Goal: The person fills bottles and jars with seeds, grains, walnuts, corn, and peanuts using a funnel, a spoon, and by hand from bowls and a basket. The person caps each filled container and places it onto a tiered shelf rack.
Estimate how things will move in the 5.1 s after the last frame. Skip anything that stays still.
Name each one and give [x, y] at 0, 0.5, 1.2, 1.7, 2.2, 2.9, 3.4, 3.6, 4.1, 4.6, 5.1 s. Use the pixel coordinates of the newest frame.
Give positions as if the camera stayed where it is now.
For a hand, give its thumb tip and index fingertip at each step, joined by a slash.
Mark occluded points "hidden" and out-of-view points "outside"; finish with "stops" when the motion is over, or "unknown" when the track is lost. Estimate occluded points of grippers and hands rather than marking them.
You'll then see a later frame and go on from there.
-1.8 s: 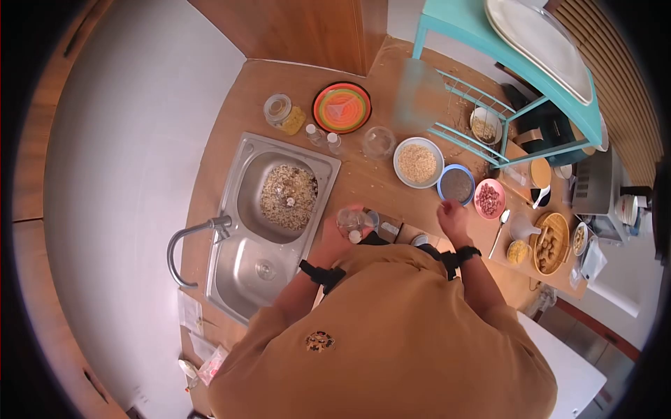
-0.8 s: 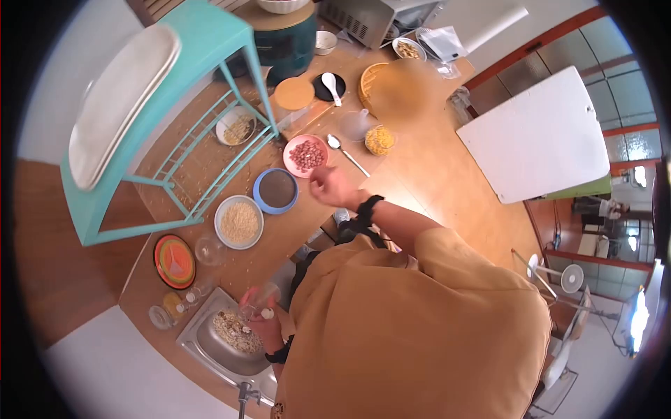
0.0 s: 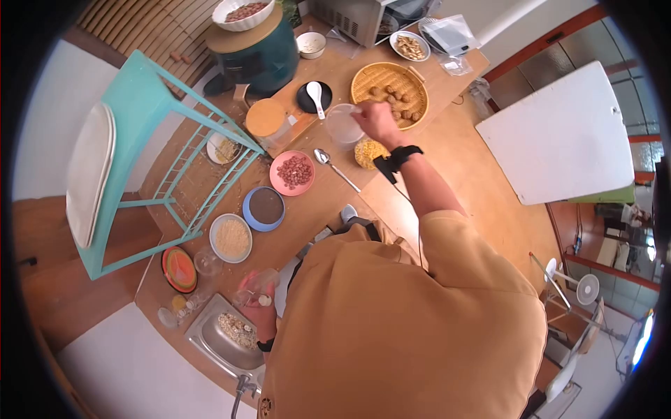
small clear plastic bottle: [260, 288] [250, 267] [261, 258] [265, 258] hidden hidden [263, 260] stops
large translucent funnel: [345, 124] [357, 77] [252, 209] [269, 229] [275, 247] [272, 257] [309, 165] [364, 106] [426, 165] [348, 117] [342, 120]
smaller translucent funnel: hidden [347, 135] [347, 135] [347, 135] [347, 135] [347, 135] [347, 135] [347, 135] [345, 134] [304, 154] [249, 252]
left hand: [271, 286]/[251, 275] [267, 260]/[245, 248] [266, 258]/[252, 250] [266, 258]/[254, 248] [271, 253]/[260, 243] [260, 286]/[237, 274] [267, 275]/[243, 262] [247, 279]/[230, 278] [351, 132]/[352, 127] [276, 175]/[275, 168] [234, 286]/[232, 279]
right hand: [354, 113]/[359, 112] [361, 139]/[349, 134] [253, 258]/[249, 253] [252, 264]/[247, 256] [255, 271]/[245, 261] [257, 279]/[247, 270] [328, 199]/[327, 192] [390, 132]/[392, 126] [452, 183]/[451, 183] [370, 109]/[376, 110] [349, 114]/[358, 113]

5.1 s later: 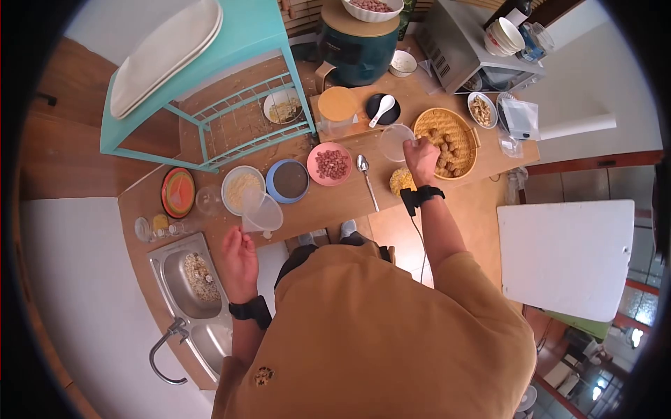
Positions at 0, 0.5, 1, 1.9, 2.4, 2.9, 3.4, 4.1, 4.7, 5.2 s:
smaller translucent funnel: [259, 212] [275, 209] [283, 213] [267, 215] [269, 220] [263, 226] [264, 219] [265, 217] stops
long metal spoon: [368, 181] [368, 181] [368, 181] [368, 181] [368, 181] [375, 175] [322, 185] [306, 184] [303, 179] [266, 210]
left hand: [233, 234]/[235, 227] [243, 232]/[244, 226] [242, 240]/[237, 233] [256, 231]/[248, 219] [258, 230]/[253, 219] [257, 231]/[252, 221] [258, 226]/[253, 214] stops
right hand: [409, 141]/[416, 144] [380, 138]/[405, 131] [266, 212]/[268, 214] [256, 216]/[260, 214] [284, 199]/[288, 189] [374, 195]/[378, 197] [334, 201]/[336, 201] [318, 191]/[323, 192] [317, 185]/[321, 190] [284, 215]/[287, 214]

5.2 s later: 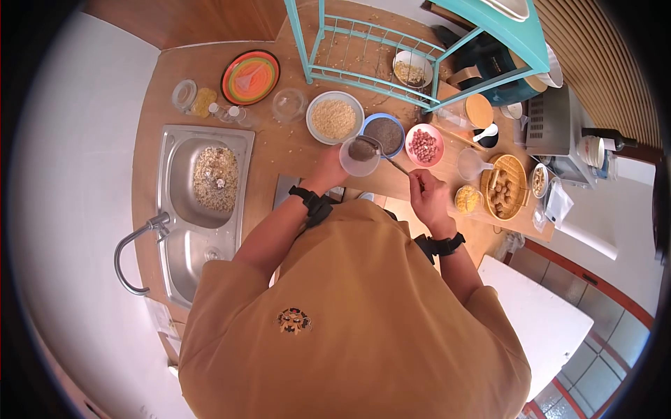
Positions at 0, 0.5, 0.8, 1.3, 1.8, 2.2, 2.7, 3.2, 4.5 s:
long metal spoon: [386, 158] [421, 144] [405, 149] [405, 150] [419, 149] [394, 165] [423, 144] [401, 152] [413, 162]
right hand: [413, 176]/[414, 176] [433, 166]/[433, 166] [413, 161]/[414, 164] [417, 164]/[414, 169] [436, 165]/[433, 171] [418, 181]/[417, 182] [438, 169]/[436, 169] [409, 159]/[405, 165] [429, 181]/[429, 180]

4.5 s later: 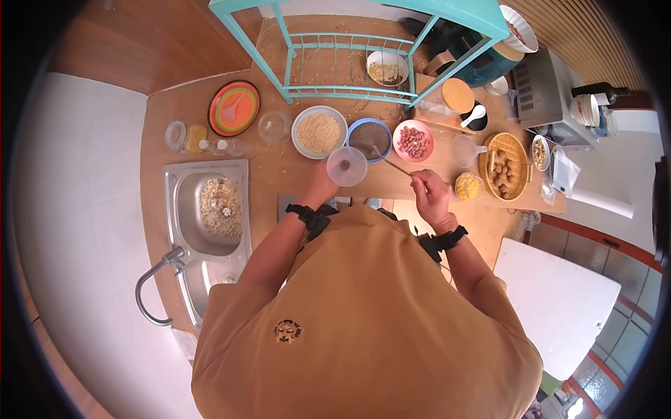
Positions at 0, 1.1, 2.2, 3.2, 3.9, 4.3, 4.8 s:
long metal spoon: [390, 162] [386, 146] [377, 160] [388, 145] [388, 155] [379, 166] [401, 143]
right hand: [412, 178]/[413, 176] [412, 148]/[405, 151] [417, 164]/[408, 167] [415, 151]/[409, 152] [432, 153]/[423, 154] [413, 178]/[406, 178] [416, 149]/[409, 148]

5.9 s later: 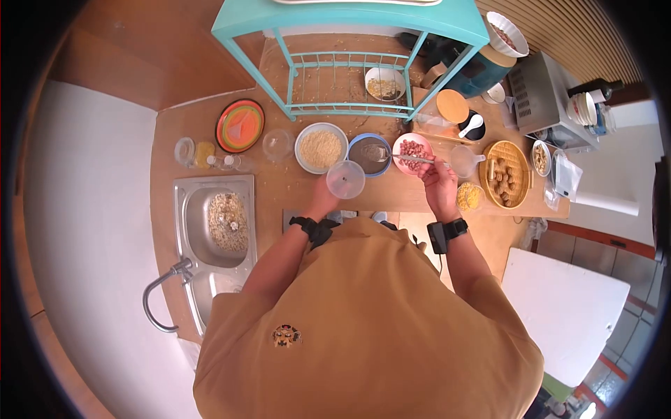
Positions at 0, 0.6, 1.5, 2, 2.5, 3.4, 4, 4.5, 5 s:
long metal spoon: [401, 157] [373, 177] [388, 165] [401, 154] [385, 170] [391, 153] [393, 156] [400, 151] [374, 176]
right hand: [440, 158]/[431, 159] [404, 188]/[398, 185] [411, 165]/[404, 167] [429, 158]/[421, 159] [426, 167]/[415, 170] [409, 156]/[402, 157] [422, 159]/[414, 159] [434, 155]/[425, 154] [404, 185]/[396, 183]

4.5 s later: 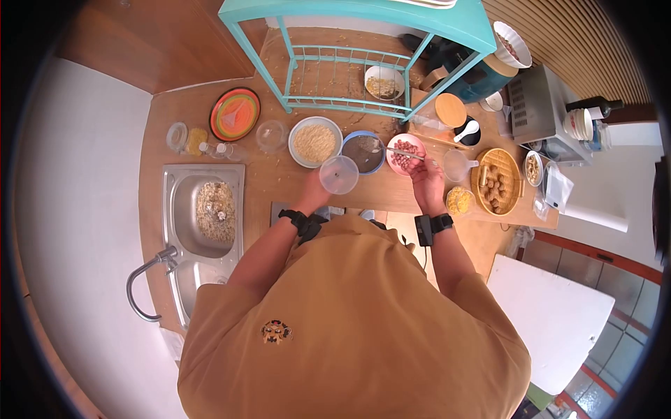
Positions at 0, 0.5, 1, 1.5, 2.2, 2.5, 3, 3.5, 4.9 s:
long metal spoon: [395, 150] [369, 173] [396, 150] [378, 160] [396, 152] [399, 154] [370, 170] [399, 148] [398, 165]
right hand: [430, 156]/[421, 155] [399, 184]/[391, 182] [424, 156]/[416, 155] [399, 161]/[392, 161] [427, 159]/[419, 157] [434, 159]/[425, 157] [403, 180]/[393, 177] [427, 157]/[418, 155] [435, 170]/[422, 168]

